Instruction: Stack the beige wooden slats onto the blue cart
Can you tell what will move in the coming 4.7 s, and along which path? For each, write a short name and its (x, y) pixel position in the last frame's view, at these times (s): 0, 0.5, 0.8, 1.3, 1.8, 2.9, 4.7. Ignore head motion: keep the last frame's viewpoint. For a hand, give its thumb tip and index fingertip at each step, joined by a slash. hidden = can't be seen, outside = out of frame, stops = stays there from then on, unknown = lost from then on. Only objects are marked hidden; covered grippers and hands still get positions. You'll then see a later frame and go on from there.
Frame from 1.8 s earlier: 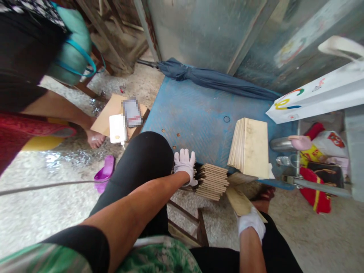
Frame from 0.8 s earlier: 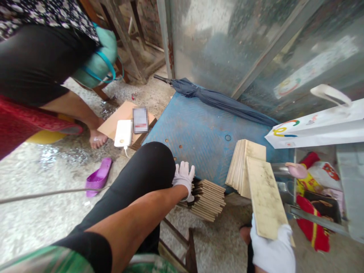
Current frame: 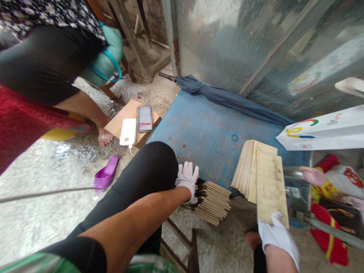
beige wooden slat: (270, 187) (265, 178) (264, 177) stops

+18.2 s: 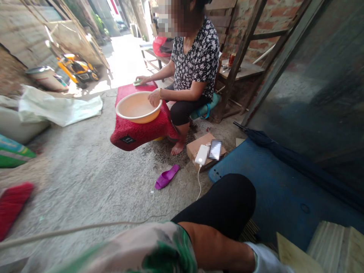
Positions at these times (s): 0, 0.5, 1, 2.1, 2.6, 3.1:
beige wooden slat: (297, 256) (293, 242) (285, 249) (288, 219) stops

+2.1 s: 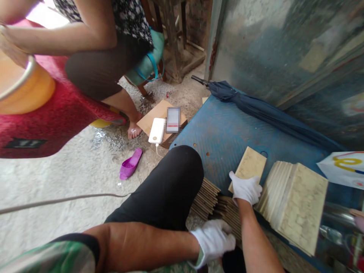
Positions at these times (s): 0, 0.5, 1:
right hand: (233, 171)/(254, 180) (239, 173)/(254, 176) (241, 231)/(246, 230)

